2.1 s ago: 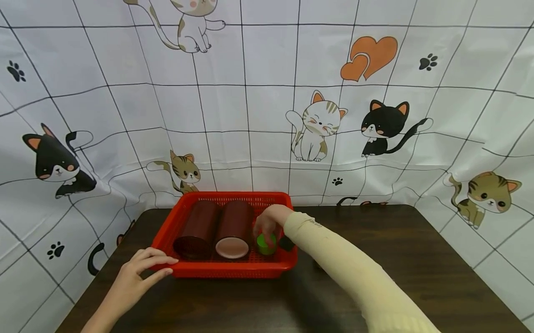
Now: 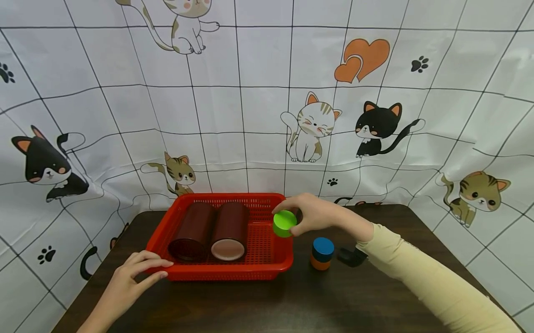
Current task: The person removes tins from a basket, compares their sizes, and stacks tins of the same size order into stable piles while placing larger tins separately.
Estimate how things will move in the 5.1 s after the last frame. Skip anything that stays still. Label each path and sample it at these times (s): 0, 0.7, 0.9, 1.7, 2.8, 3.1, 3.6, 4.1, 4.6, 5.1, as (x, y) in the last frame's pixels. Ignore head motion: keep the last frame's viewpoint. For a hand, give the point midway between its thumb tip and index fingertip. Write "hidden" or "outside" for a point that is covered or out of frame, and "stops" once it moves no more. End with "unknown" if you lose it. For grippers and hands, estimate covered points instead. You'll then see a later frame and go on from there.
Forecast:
small green tin: (285, 224) (312, 226) (317, 229) (325, 236) (325, 238) stops
right hand: (278, 222) (306, 224) (311, 226) (318, 233) (318, 238) stops

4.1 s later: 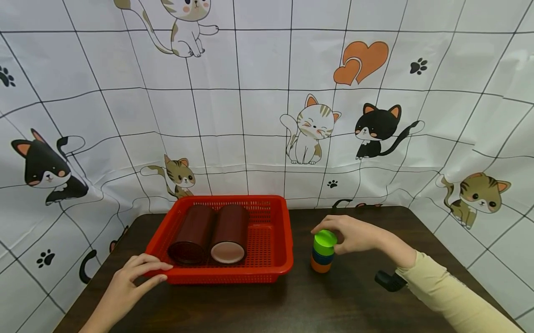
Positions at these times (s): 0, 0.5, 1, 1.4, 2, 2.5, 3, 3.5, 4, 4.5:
right hand: (319, 240) (318, 240) (316, 239) (304, 231) (280, 213) (255, 203) (233, 210) (224, 232) (223, 242) (224, 248)

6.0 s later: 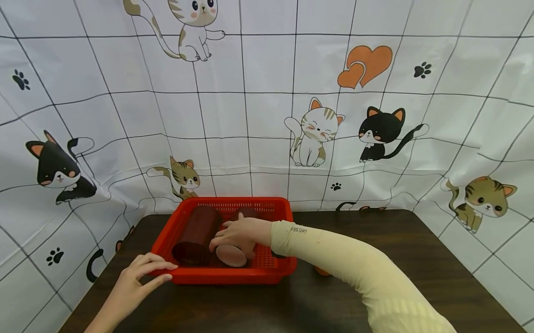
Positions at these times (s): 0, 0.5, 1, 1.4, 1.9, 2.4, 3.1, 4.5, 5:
large maroon tin with white top: (236, 241) (237, 241) (239, 233) (244, 230) (247, 229) (252, 220) (278, 202) (369, 210) (381, 222)
right hand: (229, 253) (227, 251) (224, 235) (229, 226) (233, 223) (244, 207) (275, 185) (366, 194) (371, 207)

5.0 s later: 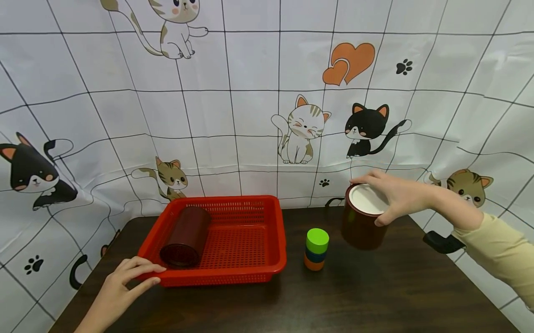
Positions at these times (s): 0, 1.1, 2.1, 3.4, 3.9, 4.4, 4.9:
large maroon tin with white top: (366, 216) (358, 243) (356, 248) (350, 246) stops
right hand: (357, 203) (356, 230) (355, 234) (355, 234) (344, 220) (314, 201) (285, 193)

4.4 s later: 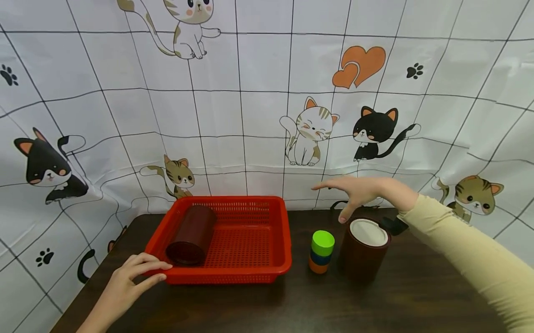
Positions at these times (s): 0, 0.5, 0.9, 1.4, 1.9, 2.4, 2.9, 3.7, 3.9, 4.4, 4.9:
large all-maroon tin: (191, 235) (191, 235) (191, 235) (191, 235) (191, 235) (191, 235) (191, 235) (193, 238) (196, 237) (200, 236) (203, 236)
right hand: (322, 203) (292, 194) (266, 190) (229, 194) (202, 205) (185, 225) (180, 240) (185, 250) (187, 251) (192, 253) (193, 253)

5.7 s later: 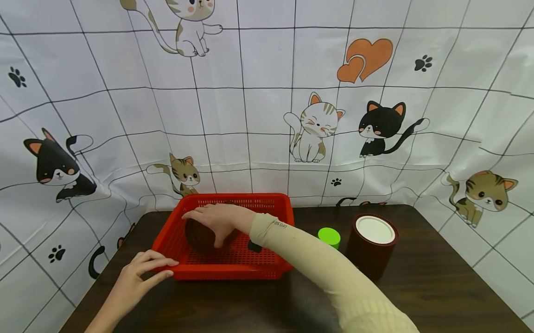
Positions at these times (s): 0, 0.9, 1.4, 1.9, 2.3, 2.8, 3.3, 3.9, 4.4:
large all-maroon tin: (207, 231) (224, 220) (242, 206) (272, 213) (300, 211) (334, 196) (366, 187) (409, 174) (430, 177)
right hand: (196, 232) (216, 209) (236, 191) (267, 196) (296, 192) (331, 176) (364, 165) (405, 155) (428, 155)

